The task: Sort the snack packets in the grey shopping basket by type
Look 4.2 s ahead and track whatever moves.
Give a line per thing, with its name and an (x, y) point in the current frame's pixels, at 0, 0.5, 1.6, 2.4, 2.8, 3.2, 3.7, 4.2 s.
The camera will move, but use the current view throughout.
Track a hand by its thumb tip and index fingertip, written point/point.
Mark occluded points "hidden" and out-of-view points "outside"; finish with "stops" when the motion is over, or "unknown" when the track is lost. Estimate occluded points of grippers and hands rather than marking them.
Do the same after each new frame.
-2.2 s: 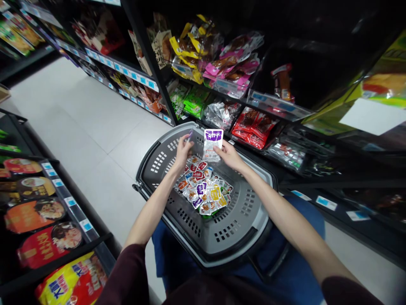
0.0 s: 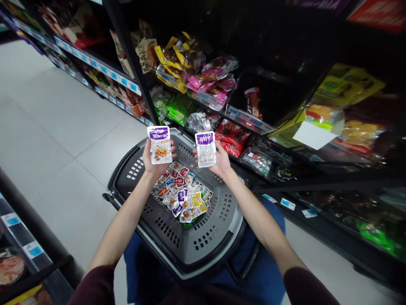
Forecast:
purple and white snack packet: (160, 145) (160, 145) (162, 146) (174, 150) (174, 151) (176, 155) (178, 151) (178, 150)
purple and white snack packet: (206, 149) hidden (197, 151) (199, 151) (199, 151) (198, 152) (198, 152) (202, 155)
left hand: (149, 137)/(166, 133) (149, 137)/(166, 137) (151, 138)/(168, 138) (163, 141)/(183, 142) (166, 142)/(184, 144) (180, 153)/(179, 146) (175, 146)/(176, 140) (175, 146)/(177, 139)

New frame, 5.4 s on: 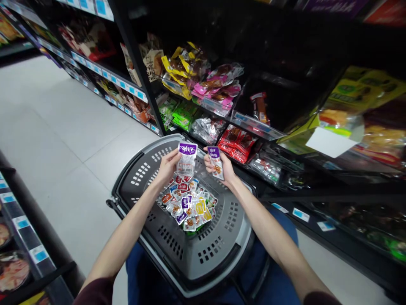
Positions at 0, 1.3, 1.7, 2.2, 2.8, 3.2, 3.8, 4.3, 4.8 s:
purple and white snack packet: (187, 159) (190, 164) (189, 161) (197, 162) (199, 161) (201, 167) (209, 158) hidden outside
purple and white snack packet: (215, 162) (191, 164) (190, 162) (198, 163) (199, 161) (201, 167) (209, 158) hidden outside
left hand: (183, 154)/(185, 147) (193, 163)/(190, 154) (192, 162)/(188, 154) (190, 167)/(194, 156) (191, 160)/(190, 148) (197, 166)/(199, 154) (189, 161)/(197, 156) (197, 179)/(198, 182) (195, 178)/(194, 180)
right hand: (213, 152)/(206, 150) (194, 164)/(200, 160) (191, 167)/(197, 159) (191, 169)/(197, 161) (201, 156)/(200, 152) (201, 162)/(200, 163) (211, 157)/(216, 154) unknown

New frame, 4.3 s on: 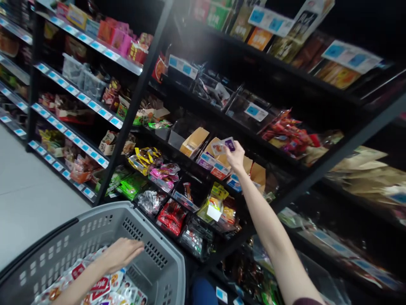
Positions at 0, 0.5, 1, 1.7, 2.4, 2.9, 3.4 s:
purple and white snack packet: (225, 146) (215, 151) hidden hidden hidden hidden hidden
purple and white snack packet: (225, 146) (215, 151) hidden hidden hidden hidden hidden
left hand: (144, 247)/(140, 255) (141, 247)/(135, 255) (139, 249)/(132, 255) (127, 262)/(124, 263) (126, 265)/(125, 262) stops
right hand: (225, 145)/(227, 145) (211, 155)/(214, 146) (214, 149)/(213, 149) (135, 296)/(131, 287) outside outside outside/(125, 301)

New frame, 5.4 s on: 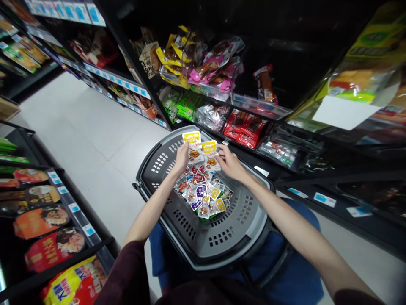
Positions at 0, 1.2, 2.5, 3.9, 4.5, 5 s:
yellow and white snack packet: hidden (197, 150) (195, 148) (189, 145) (182, 147) (181, 147)
yellow and white snack packet: (211, 156) (214, 154) (213, 156) (208, 168) (211, 168) (211, 170)
right hand: (216, 156)/(214, 147) (218, 152)/(218, 142) (215, 157)/(213, 155) (213, 167)/(208, 167) stops

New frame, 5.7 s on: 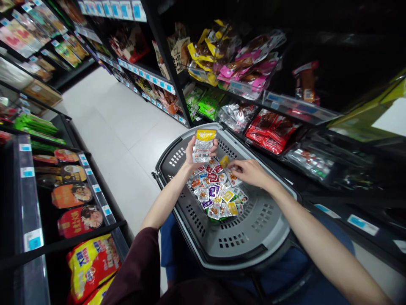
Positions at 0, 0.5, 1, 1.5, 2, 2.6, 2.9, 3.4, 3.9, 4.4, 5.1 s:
yellow and white snack packet: (204, 146) (201, 143) (201, 144) (201, 143) (201, 143) (199, 145) (197, 145) (196, 146) (196, 146) (213, 162) (215, 158)
yellow and white snack packet: (230, 170) (230, 170) (229, 170) (230, 170) (229, 170) (228, 172) (227, 172) (225, 170) (227, 153) (230, 147) (230, 147)
left hand: (191, 132)/(212, 134) (189, 133)/(207, 133) (189, 133)/(207, 133) (190, 132)/(207, 133) (189, 132)/(207, 132) (186, 134)/(205, 133) (185, 134)/(205, 135) (183, 135)/(202, 134) (185, 135)/(204, 135) (223, 162)/(228, 161) (222, 154)/(228, 154)
right hand: (234, 171)/(228, 169) (233, 170)/(228, 169) (233, 170)/(228, 169) (233, 170)/(228, 169) (233, 171)/(228, 170) (231, 172)/(227, 171) (231, 172)/(226, 172) (228, 170)/(224, 169) (231, 158)/(238, 142) (232, 150)/(240, 137) (235, 152)/(242, 139)

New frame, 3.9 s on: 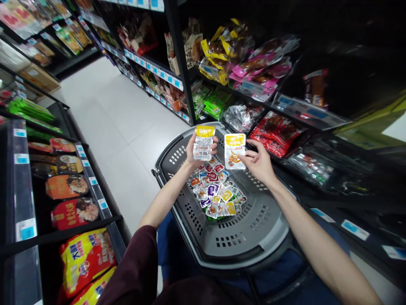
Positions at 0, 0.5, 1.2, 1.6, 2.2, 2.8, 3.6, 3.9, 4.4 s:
yellow and white snack packet: (204, 143) (219, 160) (221, 157) (220, 151) (218, 152) (223, 151) (223, 150) stops
yellow and white snack packet: (235, 152) (238, 146) (239, 145) (238, 145) (235, 148) (246, 149) (247, 155) (238, 157) (236, 158)
left hand: (194, 131)/(213, 132) (230, 161)/(233, 160) (229, 152)/(234, 153) (225, 144)/(228, 142) (224, 146)/(227, 142) (227, 145)/(230, 146) (228, 142)/(231, 153) (223, 140)/(228, 154) (222, 138)/(231, 152)
right hand: (238, 156)/(245, 142) (241, 149)/(248, 137) (243, 151)/(250, 139) (242, 151)/(248, 140) (240, 154)/(243, 145) (251, 151)/(247, 145) (240, 160)/(247, 150) (243, 151)/(241, 146) (242, 153)/(238, 144)

